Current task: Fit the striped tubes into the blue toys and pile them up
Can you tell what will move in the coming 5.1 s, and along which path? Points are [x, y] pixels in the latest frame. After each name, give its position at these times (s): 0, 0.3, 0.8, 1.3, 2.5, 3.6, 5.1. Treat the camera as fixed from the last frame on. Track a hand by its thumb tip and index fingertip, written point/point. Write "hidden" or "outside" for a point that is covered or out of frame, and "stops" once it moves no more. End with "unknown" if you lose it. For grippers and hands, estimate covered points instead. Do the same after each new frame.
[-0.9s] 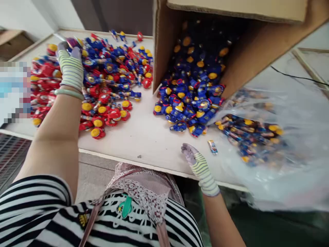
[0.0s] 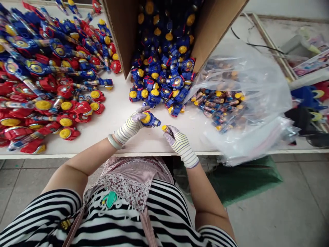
striped tube: [168, 130] [156, 131] [156, 131] [155, 133] hidden hidden hidden
blue toy with yellow cap: hidden hidden hidden hidden [135, 93] [138, 127] hidden
left hand: [146, 113]/[149, 109] [148, 118]/[149, 113] [153, 121]/[152, 115] [152, 123]/[150, 116] [134, 99]/[134, 85] [139, 114]/[144, 120] unknown
right hand: [165, 132]/[165, 125] [155, 133]/[156, 126] [151, 131]/[154, 131] [148, 134]/[155, 135] [185, 108]/[182, 104] [149, 133]/[148, 138] [165, 118]/[161, 114]

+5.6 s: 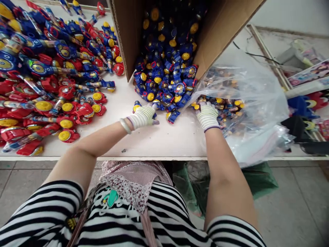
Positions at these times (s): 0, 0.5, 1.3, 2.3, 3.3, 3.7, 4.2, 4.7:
blue toy with yellow cap: [148, 121] [147, 125] [145, 130] outside hidden hidden hidden hidden
striped tube: hidden [159, 137] [153, 145] outside hidden hidden hidden hidden
blue toy with yellow cap: [137, 108] [137, 108] [137, 108] [137, 108] [140, 120] [145, 126] [145, 126] [128, 114]
striped tube: hidden hidden hidden hidden [180, 124] [158, 133] [155, 141] [145, 128]
right hand: [196, 111]/[198, 105] [156, 139]/[155, 135] [154, 134]/[149, 143] [162, 128]/[158, 124] [178, 124]/[180, 121] [155, 134]/[155, 128] [154, 133]/[148, 140] [155, 131]/[150, 134]

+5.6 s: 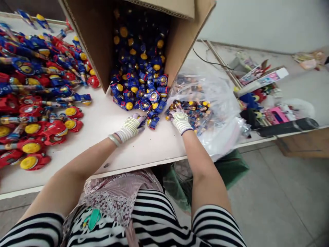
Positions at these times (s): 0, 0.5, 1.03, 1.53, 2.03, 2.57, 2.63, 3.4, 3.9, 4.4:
blue toy with yellow cap: [141, 121] [129, 136] [125, 139] hidden hidden hidden hidden hidden hidden hidden
striped tube: hidden [147, 138] [139, 150] hidden hidden hidden hidden hidden hidden hidden
blue toy with yellow cap: hidden hidden hidden hidden hidden [138, 132] [135, 134] [131, 140] [112, 131] hidden
striped tube: hidden hidden hidden hidden hidden [154, 136] [150, 138] [144, 151] [127, 142] hidden
left hand: [142, 129]/[144, 118] [132, 131]/[134, 129] [129, 139]/[132, 135] unknown
right hand: [170, 118]/[168, 114] [149, 139]/[147, 133] [136, 143]/[133, 151] [140, 136]/[137, 134] [181, 114]/[182, 110] [151, 138]/[150, 134] [148, 140]/[147, 135] [141, 141]/[135, 153] [128, 143]/[127, 145] [155, 128]/[153, 125]

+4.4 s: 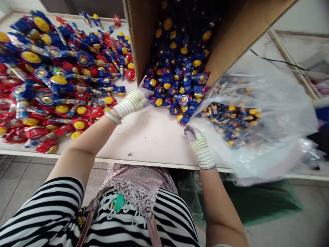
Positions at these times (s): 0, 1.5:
left hand: [146, 99]/[148, 90] [162, 131]/[163, 127]
right hand: [184, 131]/[182, 127] [168, 140]/[166, 139]

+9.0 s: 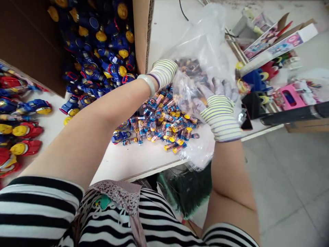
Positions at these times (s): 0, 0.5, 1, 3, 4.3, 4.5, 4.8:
clear plastic bag of tubes: [198, 93] [185, 120] [143, 137] stops
blue toy with yellow cap: hidden hidden [96, 128] outside hidden hidden hidden
blue toy with yellow cap: hidden hidden hidden hidden [73, 156] [76, 161] [76, 162]
striped tube: hidden hidden hidden hidden [102, 157] [105, 162] [98, 168]
right hand: [191, 102]/[197, 87] [195, 139]/[201, 129] [182, 137]/[186, 135] [104, 155]/[109, 143] [96, 162]/[99, 152] [94, 166]/[104, 158] [87, 167]/[96, 168]

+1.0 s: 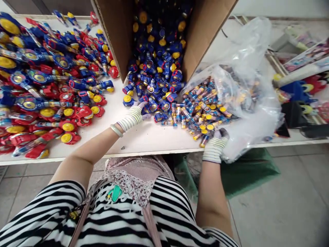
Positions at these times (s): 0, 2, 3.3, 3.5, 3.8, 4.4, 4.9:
blue toy with yellow cap: [145, 108] [48, 58] hidden hidden hidden hidden hidden
blue toy with yellow cap: hidden hidden [134, 121] [137, 124] [136, 125] [133, 127] [55, 40]
striped tube: hidden hidden [150, 129] [150, 133] [147, 135] [146, 136] hidden
left hand: [148, 116]/[146, 102] [45, 52]/[51, 52] [139, 127]/[136, 115] [139, 130]/[140, 117] [139, 133]/[142, 120] [137, 137]/[138, 123] [96, 65]/[80, 44]
right hand: [216, 128]/[219, 129] [156, 124]/[156, 119] [146, 131]/[147, 125] [144, 133]/[147, 132] [143, 131]/[142, 137] [139, 134]/[141, 141] [171, 131]/[168, 129]

